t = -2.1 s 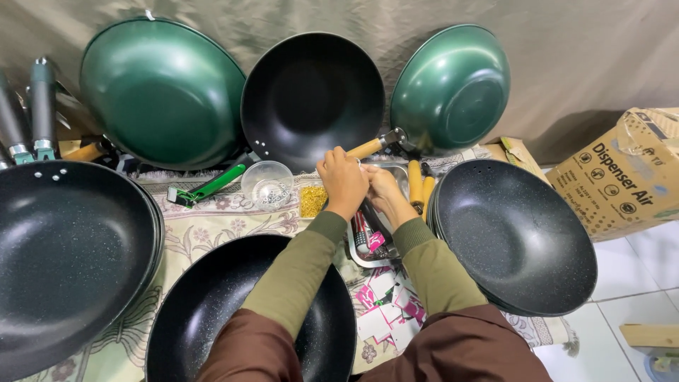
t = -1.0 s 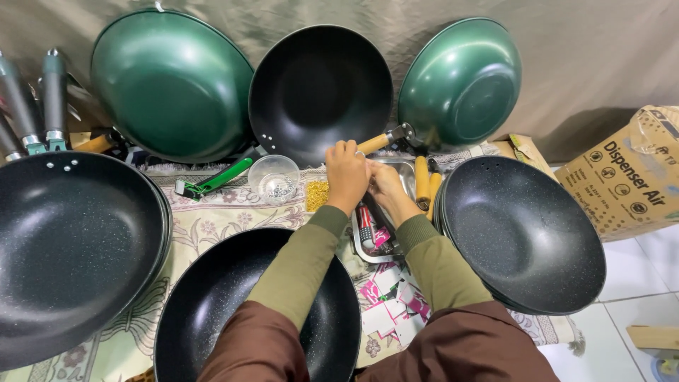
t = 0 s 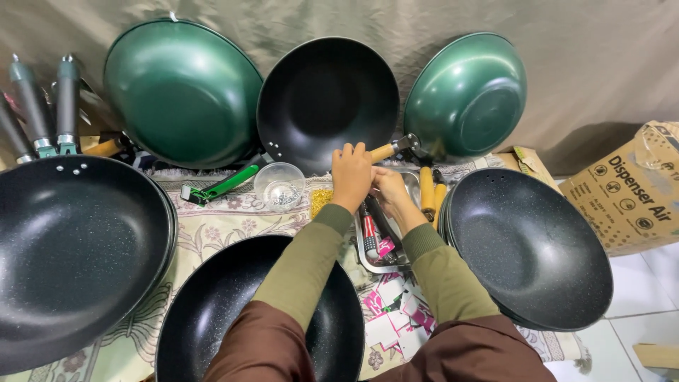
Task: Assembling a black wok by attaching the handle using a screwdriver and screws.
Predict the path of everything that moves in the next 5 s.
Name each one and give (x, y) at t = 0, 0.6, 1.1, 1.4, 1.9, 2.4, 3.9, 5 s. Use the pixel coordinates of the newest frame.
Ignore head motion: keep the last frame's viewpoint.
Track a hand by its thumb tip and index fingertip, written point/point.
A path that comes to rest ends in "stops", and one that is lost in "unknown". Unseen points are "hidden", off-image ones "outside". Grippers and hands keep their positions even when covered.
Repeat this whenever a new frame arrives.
small metal hanging ring: hidden (363, 165) (357, 164) (353, 163) (346, 162) (350, 157) (348, 159) (355, 158)
left hand: (369, 165)/(365, 161) (365, 162)/(360, 164) (353, 165)/(350, 164) (343, 168)/(339, 167) (342, 160)/(339, 163) (345, 152)/(344, 155) (350, 161)/(339, 155) (354, 165)/(349, 164)
right hand: (367, 177)/(362, 168) (369, 166)/(371, 160) (360, 160)/(359, 154) (342, 161)/(343, 155) (350, 163)/(347, 156) (361, 158)/(359, 151) (353, 161)/(353, 145) (356, 167)/(349, 151)

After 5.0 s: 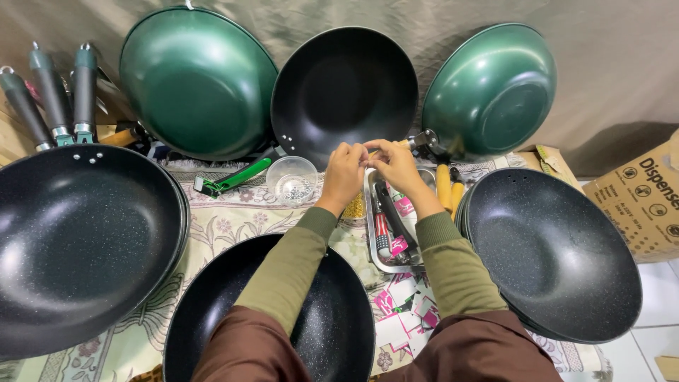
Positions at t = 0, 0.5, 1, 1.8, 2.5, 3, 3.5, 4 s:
right hand: (370, 165)/(363, 148) (370, 164)/(368, 142) (370, 163)/(372, 140) (374, 161)/(379, 140) (371, 162)/(376, 140) (367, 166)/(369, 158) (370, 161)/(370, 161) (373, 161)/(375, 161)

